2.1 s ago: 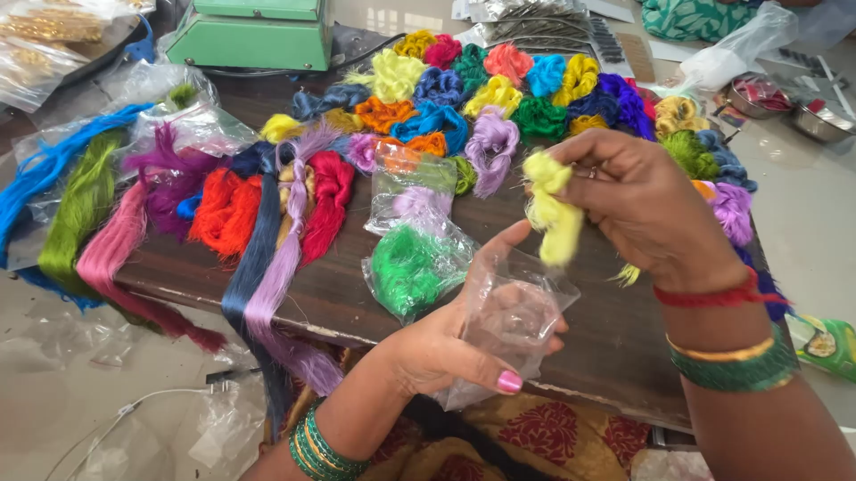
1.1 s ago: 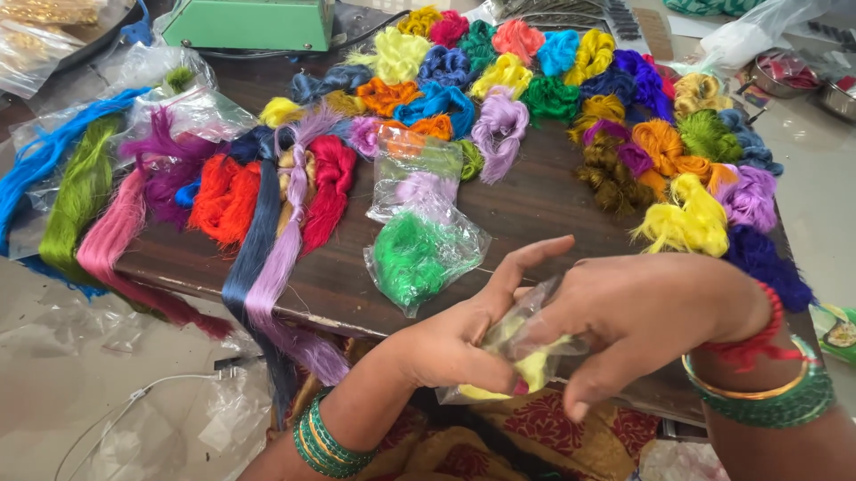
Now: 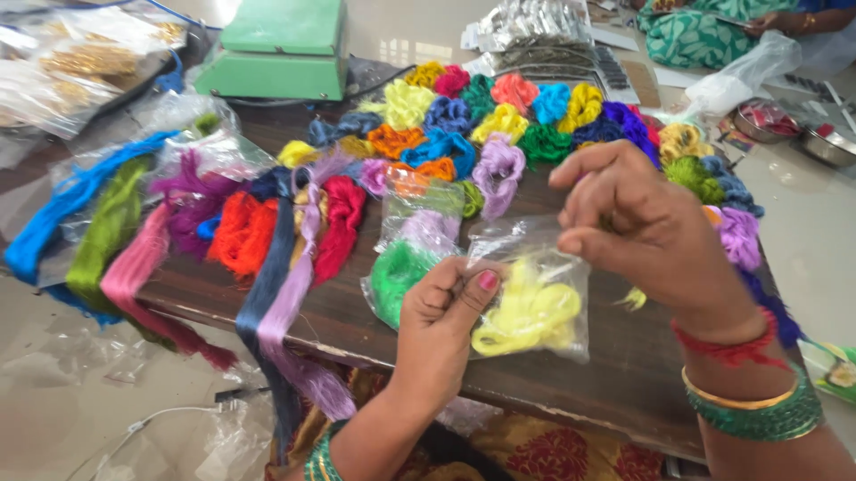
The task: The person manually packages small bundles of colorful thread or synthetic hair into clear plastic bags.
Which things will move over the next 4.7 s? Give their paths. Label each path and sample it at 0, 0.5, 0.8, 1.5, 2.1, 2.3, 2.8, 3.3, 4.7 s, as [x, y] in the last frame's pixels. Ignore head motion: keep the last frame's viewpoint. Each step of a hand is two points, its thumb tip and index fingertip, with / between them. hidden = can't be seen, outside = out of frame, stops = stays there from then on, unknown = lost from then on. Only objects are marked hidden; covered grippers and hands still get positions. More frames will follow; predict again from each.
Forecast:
pale yellow thread bundle: [531, 313] [487, 302] [491, 298] [484, 300] [437, 318] [411, 298] [383, 301] [374, 291] [374, 291]
small clear plastic bag: [530, 291] [485, 289] [486, 285] [474, 295] [425, 307] [400, 290] [380, 279] [369, 274] [369, 274]
left hand: [490, 279]/[501, 276] [466, 257]/[467, 244] [444, 248]/[457, 243] [485, 243]/[479, 232] [398, 332]/[374, 263] [349, 332]/[326, 275] [368, 330]/[372, 289] [345, 339]/[336, 289] [399, 341]/[331, 260]
right hand: [554, 257]/[572, 237] [525, 251]/[517, 233] [545, 249]/[528, 249] [527, 245]/[525, 241] [466, 270]/[449, 247] [442, 256]/[439, 246] [443, 232]/[441, 224] [515, 192]/[512, 196] unknown

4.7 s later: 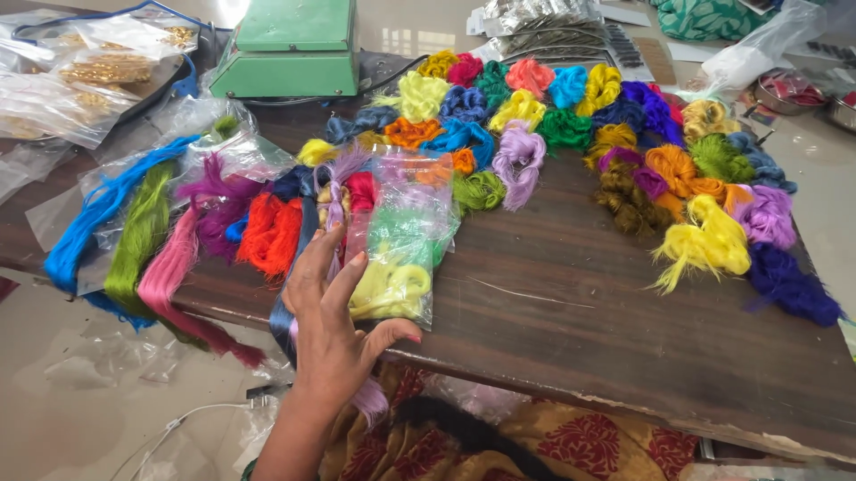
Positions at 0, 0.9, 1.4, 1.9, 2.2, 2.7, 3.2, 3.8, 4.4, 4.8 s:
small clear plastic bag: hidden hidden hidden [177, 115] [146, 48] [563, 202] [605, 175] [608, 177] [604, 211] [633, 207]
left hand: [423, 333]/[355, 253] [263, 255]/[239, 241] [187, 139]/[142, 128] [203, 124]/[161, 108] [103, 19]/[100, 17] [551, 159]/[542, 166] [570, 134]/[552, 132] [616, 195]/[599, 193] [606, 177]/[588, 193] [648, 245]/[648, 144]

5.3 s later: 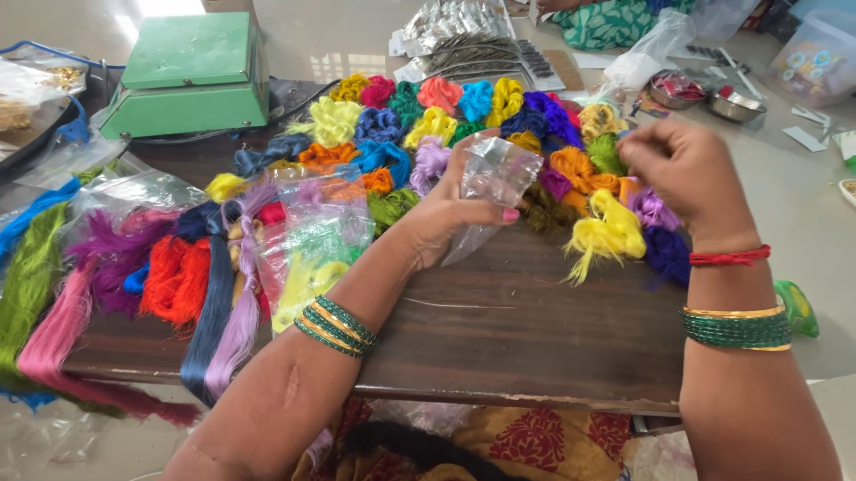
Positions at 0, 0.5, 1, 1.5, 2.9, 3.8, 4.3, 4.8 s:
bright yellow thread bundle: [606, 232] [588, 228] [603, 224] [558, 184] [526, 226] [535, 224] [517, 227] [516, 232]
small clear plastic bag: [490, 187] [503, 203] [508, 214] [501, 237] [525, 221] [535, 206] [517, 218] [518, 223]
left hand: [509, 227]/[504, 137] [511, 240]/[511, 150] [512, 252]/[526, 159] [504, 262]/[540, 173] [522, 258]/[537, 179] [506, 188]/[507, 178] [475, 176]/[487, 175] [513, 198]/[508, 195]
right hand: [625, 154]/[618, 150] [585, 256]/[600, 217] [597, 220]/[594, 196] [566, 182]/[572, 159] [589, 209]/[566, 147] [569, 159]/[570, 154] [549, 182]/[539, 178] [532, 188]/[532, 167]

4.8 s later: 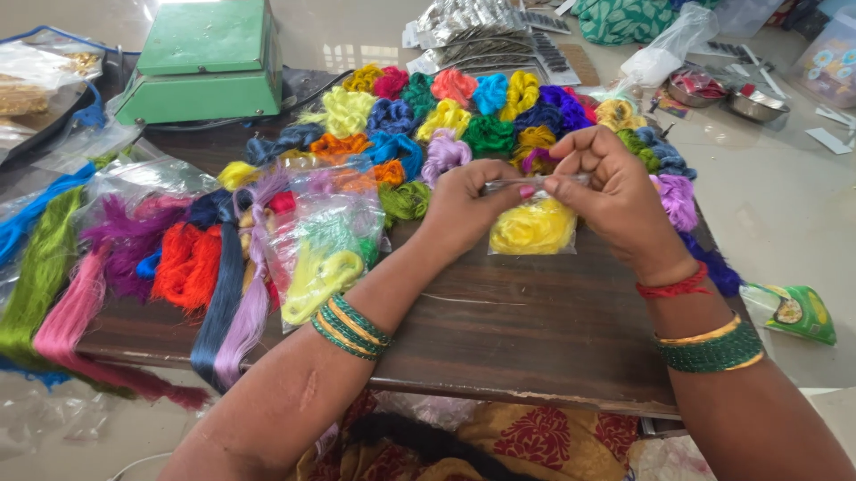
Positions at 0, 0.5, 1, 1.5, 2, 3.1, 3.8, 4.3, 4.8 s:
pale yellow thread bundle: [320, 279] [320, 279] [320, 279] [320, 279] [320, 279] [320, 279] [240, 224] [285, 191] [337, 280]
small clear plastic bag: [322, 263] [322, 263] [322, 263] [322, 263] [322, 263] [322, 263] [236, 204] [282, 168] [339, 258]
bright yellow thread bundle: [532, 226] [504, 225] [505, 241] [471, 266] [173, 115] [138, 119] stops
small clear plastic bag: [534, 216] [504, 212] [507, 230] [471, 259] [206, 98] [193, 112] stops
left hand: [529, 191]/[524, 188] [516, 171]/[505, 145] [346, 224]/[341, 210] [462, 298]/[439, 255] [227, 121]/[211, 123] [175, 124]/[142, 80] [224, 184]/[224, 176] [254, 153]/[256, 144] [339, 238]/[323, 230]
right hand: [550, 181]/[550, 159] [544, 184]/[540, 174] [540, 207]/[536, 200] [518, 237]/[510, 230] [520, 218]/[499, 209] [509, 231]/[491, 218] [509, 237]/[490, 227] [505, 240]/[488, 230] [500, 248]/[482, 239]

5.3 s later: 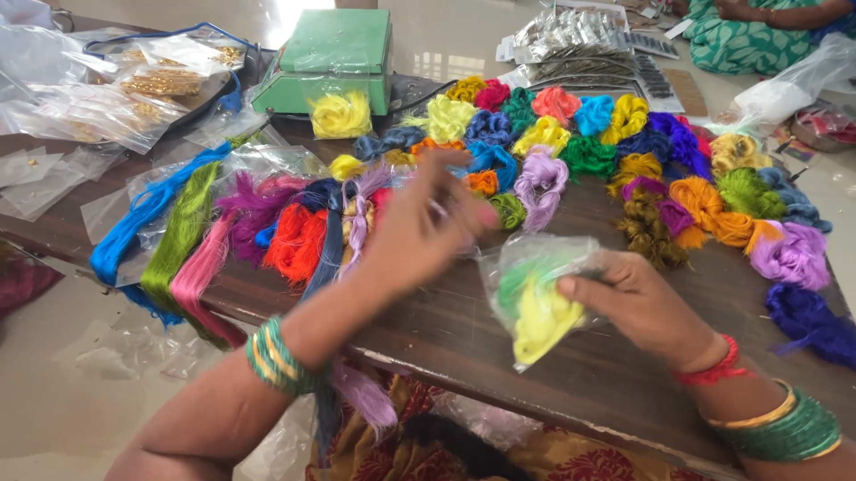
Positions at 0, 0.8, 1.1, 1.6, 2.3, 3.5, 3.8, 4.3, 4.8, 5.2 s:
pale yellow thread bundle: [542, 318] [562, 305] [579, 285] [437, 151] [352, 140] stops
small clear plastic bag: [542, 301] [562, 288] [579, 270] [426, 138] [348, 123] [339, 127] [347, 127] stops
bag of green thread: [531, 281] [551, 274] [574, 249] [407, 133] [328, 112] [324, 110] [331, 109] [338, 108] stops
bag of lilac thread: [457, 220] [559, 236] [581, 221] [410, 108] [338, 95] [332, 97] [339, 96] [337, 96] hidden hidden
left hand: [485, 224]/[466, 175] [539, 226]/[537, 218] [562, 272]/[549, 200] [418, 166]/[397, 119] [343, 135]/[343, 117] [338, 135]/[321, 113] [348, 135]/[319, 112] [337, 145]/[275, 69] [301, 150]/[281, 72] [427, 222]/[417, 191]
right hand: [569, 290]/[548, 283] [587, 268]/[566, 259] [602, 249]/[580, 234] [630, 244]/[607, 186] [614, 243]/[568, 221] [605, 245]/[561, 227] [601, 248]/[559, 224] [601, 249]/[560, 224] [612, 232]/[588, 229] [766, 192]/[753, 188]

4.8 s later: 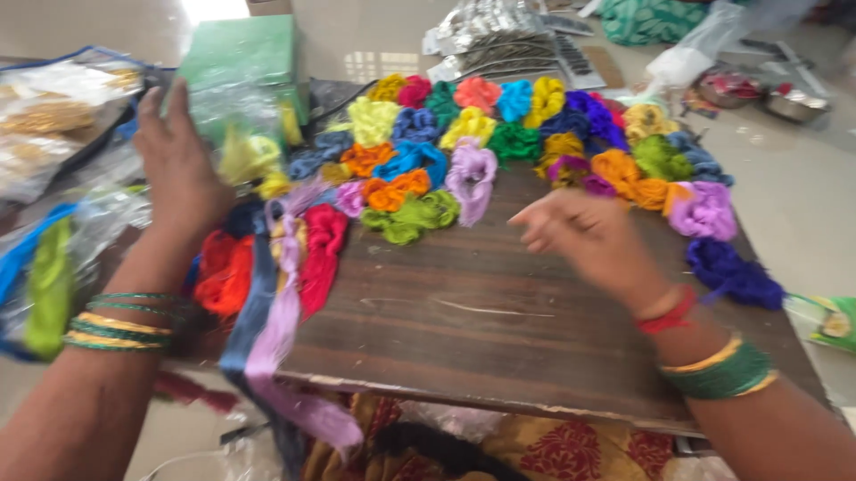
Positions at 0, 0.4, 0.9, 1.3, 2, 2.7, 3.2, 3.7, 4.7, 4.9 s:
small clear plastic bag: hidden hidden hidden [153, 177] [144, 169] [90, 171] [205, 142] [540, 144] [563, 181] [565, 202]
left hand: [220, 166]/[181, 85] [361, 230]/[345, 199] [275, 288]/[286, 268] [160, 182]/[118, 169] [156, 159]/[118, 141] [94, 178]/[74, 189] [177, 131]/[215, 122] [511, 151]/[503, 142] [547, 182]/[547, 177] [552, 188]/[556, 187]
right hand: [544, 218]/[523, 218] [677, 165]/[666, 162] [740, 154]/[723, 148] [721, 157]/[705, 155] [694, 153]/[682, 157] [682, 166]/[669, 166] [617, 182]/[607, 176] [579, 180]/[564, 180] [581, 180]/[581, 169] [587, 193]/[569, 171]

